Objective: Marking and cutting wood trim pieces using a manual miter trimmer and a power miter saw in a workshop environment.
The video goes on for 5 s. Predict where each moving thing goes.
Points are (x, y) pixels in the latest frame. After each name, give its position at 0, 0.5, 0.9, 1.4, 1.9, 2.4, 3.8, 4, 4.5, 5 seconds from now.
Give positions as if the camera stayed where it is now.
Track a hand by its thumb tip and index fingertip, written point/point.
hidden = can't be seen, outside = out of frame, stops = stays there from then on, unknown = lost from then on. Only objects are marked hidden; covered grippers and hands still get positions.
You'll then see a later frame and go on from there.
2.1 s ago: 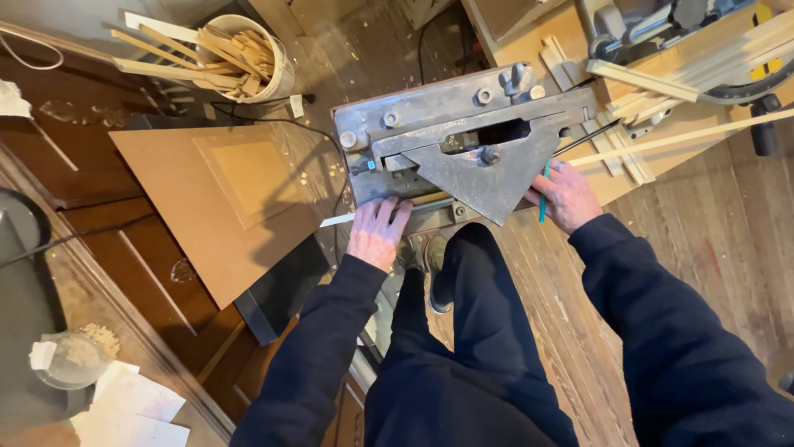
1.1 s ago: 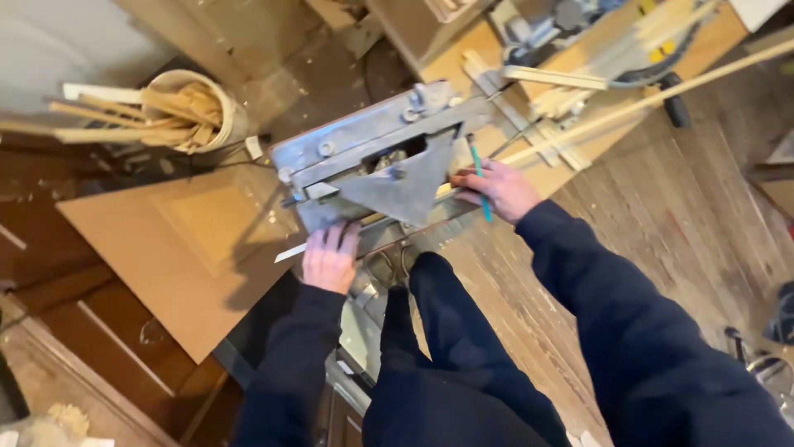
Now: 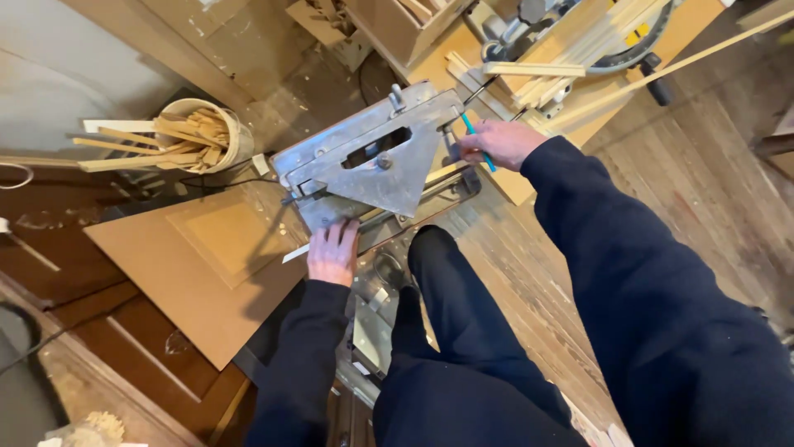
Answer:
teal pencil: (478, 142) (605, 98) (617, 117) (499, 163) (489, 158) (494, 162) (493, 162) (493, 163) (494, 165) (495, 170)
long wood trim strip: (633, 87) (637, 68) (642, 77) (613, 80) stops
right hand: (466, 164)/(466, 158) (561, 101)/(569, 91) (570, 118)/(573, 105) (490, 146)/(480, 150) (479, 135)/(470, 135) (483, 136)/(471, 139) (487, 139)/(471, 144) stops

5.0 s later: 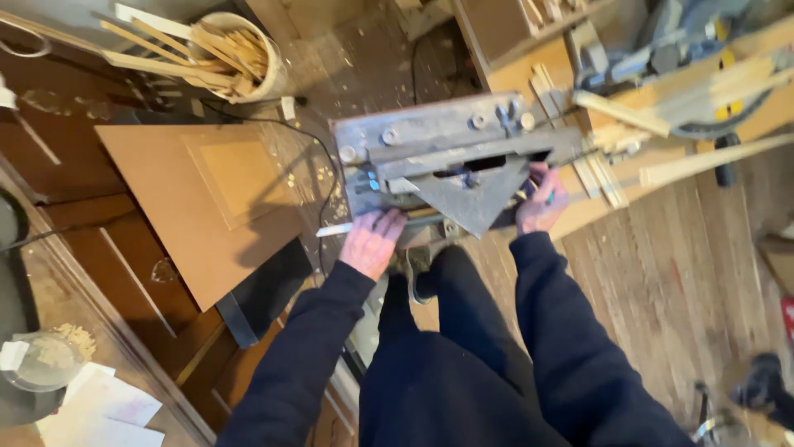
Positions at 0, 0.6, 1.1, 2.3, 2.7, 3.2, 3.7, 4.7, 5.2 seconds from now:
left hand: (389, 235)/(401, 210) (390, 236)/(403, 211) (390, 236)/(405, 208) (394, 231)/(409, 204) (389, 233)/(409, 204) (392, 231)/(409, 204) (394, 228)/(409, 203) (408, 223)/(410, 207) (409, 223)/(409, 207)
right hand: (555, 168)/(535, 165) (559, 166)/(542, 180) (555, 166)/(545, 169) (562, 161)/(544, 163) (561, 161)/(542, 162) (560, 162)/(543, 163) (562, 158)/(540, 157) (559, 165)/(543, 177) (560, 163)/(544, 167)

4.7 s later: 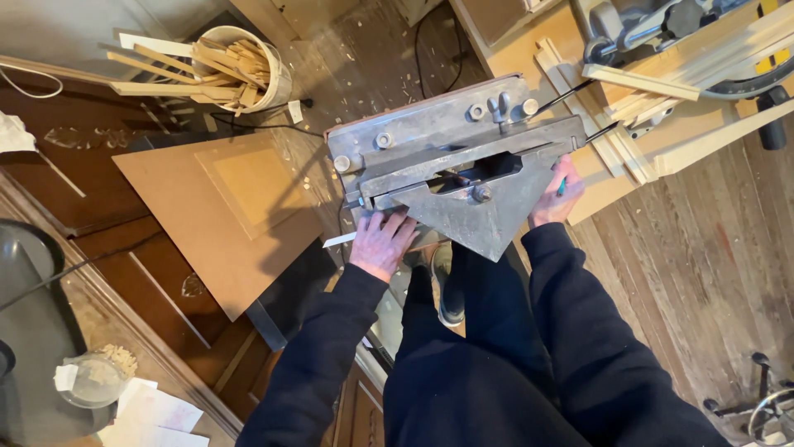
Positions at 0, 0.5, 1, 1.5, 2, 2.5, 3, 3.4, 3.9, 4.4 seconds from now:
teal pencil: (562, 186) (562, 186) (562, 187) (563, 189) (561, 189) (560, 184) (561, 180) (578, 333) (658, 419) (636, 391)
short mitered wood trim piece: (382, 230) (383, 231) (384, 231) (385, 232) (386, 233) (373, 237) (381, 307) (431, 438) outside outside
left hand: (412, 234)/(413, 219) (414, 234)/(412, 218) (414, 234)/(412, 217) (416, 235)/(417, 214) (414, 235)/(414, 219) (407, 239)/(401, 227) (397, 319)/(416, 299) outside/(481, 440) outside outside
right hand: (565, 160)/(551, 173) (566, 159)/(551, 163) (568, 157)/(550, 160) (566, 158)/(549, 159) (569, 160)/(541, 158) (566, 156)/(546, 159) (568, 157)/(543, 157) (553, 323)/(546, 296) outside/(587, 439) (580, 413)/(567, 405)

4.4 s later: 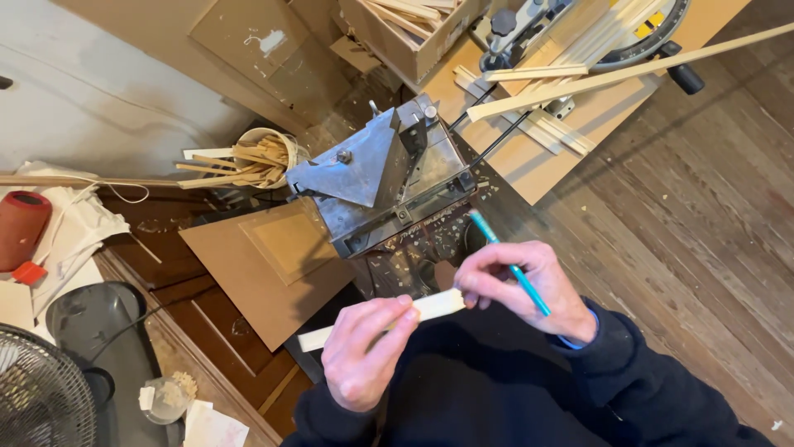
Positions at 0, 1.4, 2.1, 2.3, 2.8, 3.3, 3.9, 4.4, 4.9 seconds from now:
teal pencil: (510, 263) (509, 253) (526, 241) (529, 232) (561, 129) (564, 70) (541, 220) (446, 161) (426, 104)
short mitered wood trim piece: (382, 319) (431, 307) (444, 286) (449, 278) (434, 280) (430, 283) (458, 244) (361, 142) (361, 98)
short mitered wood trim piece: (536, 73) (536, 73) (536, 73) (536, 73) (536, 73) (531, 67) (481, 239) (372, 138) (379, 93)
left hand: (414, 331)/(414, 310) (427, 307)/(433, 291) (446, 288)/(449, 274) (449, 279)/(450, 267) (427, 274)/(434, 268) (424, 282)/(434, 270) (444, 233)/(459, 211) (350, 173)/(341, 123) (358, 113)/(355, 77)
right hand: (466, 289)/(460, 288) (475, 261)/(451, 259) (495, 255)/(478, 251) (501, 241)/(490, 239) (547, 132)/(543, 110) (544, 82)/(544, 65) (501, 225)/(479, 213) (402, 192)/(395, 161) (379, 139)/(375, 101)

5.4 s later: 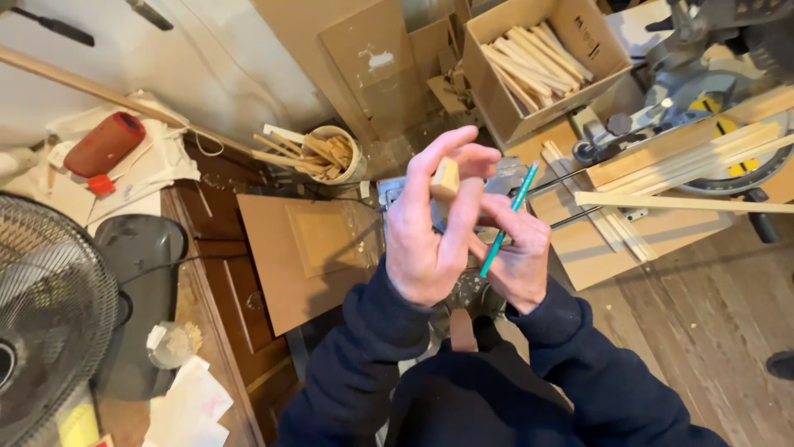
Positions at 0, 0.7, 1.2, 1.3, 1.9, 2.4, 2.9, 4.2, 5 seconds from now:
teal pencil: (509, 220) (602, 299) (663, 359) (682, 354) (710, 389) (714, 308) (748, 284) outside (669, 347)
long wood trim strip: (692, 204) (692, 204) (692, 204) (692, 204) (692, 204) (692, 204) (784, 206) (571, 329) (523, 333)
short mitered wood trim piece: (443, 181) (532, 247) (598, 324) (590, 293) (534, 90) hidden hidden hidden hidden
short mitered wood trim piece: (453, 186) (529, 257) (602, 332) (622, 335) (648, 372) (659, 279) (688, 242) (712, 265) (562, 331)
left hand: (474, 200)/(463, 143) (555, 265)/(550, 213) (619, 329)/(623, 310) (623, 294)/(622, 274) (527, 53)/(496, 66) (696, 252)/(702, 240) (615, 236)/(604, 203) (409, 331)/(443, 325) (383, 350)/(416, 335)
right hand: (456, 233)/(464, 201) (540, 305)/(550, 280) (619, 362)/(620, 341) (632, 365)/(634, 343) (651, 392)/(663, 372) (670, 302)/(673, 280) (702, 276)/(714, 255) (698, 311)/(702, 268) (559, 392)/(631, 394)

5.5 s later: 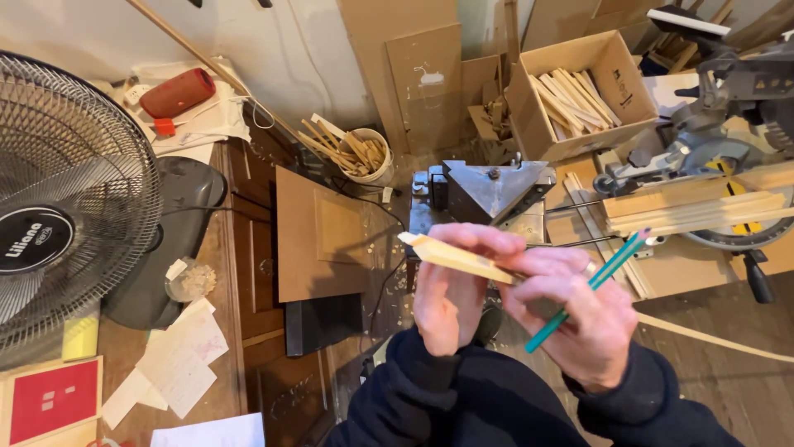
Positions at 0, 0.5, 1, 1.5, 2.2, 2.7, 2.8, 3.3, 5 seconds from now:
teal pencil: (587, 291) (574, 326) (576, 338) (576, 345) (583, 361) (582, 366) (581, 369) (587, 375) (505, 326)
long wood trim strip: (645, 319) (627, 325) (624, 332) (626, 333) (608, 330) (600, 331) (600, 332) (603, 337) hidden
short mitered wood trim piece: (478, 263) (457, 288) (455, 306) (448, 312) (446, 327) (443, 329) (442, 332) (448, 337) (426, 341)
left hand: (438, 254)/(469, 236) (422, 281)/(461, 273) (398, 284)/(434, 282) (399, 296)/(431, 291) (404, 305)/(434, 307) (400, 327)/(429, 306) (399, 351)/(427, 309) (404, 315)/(435, 319) unknown
right hand: (503, 290)/(530, 287) (491, 300)/(504, 290) (487, 315)/(499, 296) (492, 314)/(502, 301) (489, 339)/(502, 317) (487, 346)/(498, 323) (485, 347)/(497, 325) (488, 353)/(502, 332) (437, 369)/(437, 333)

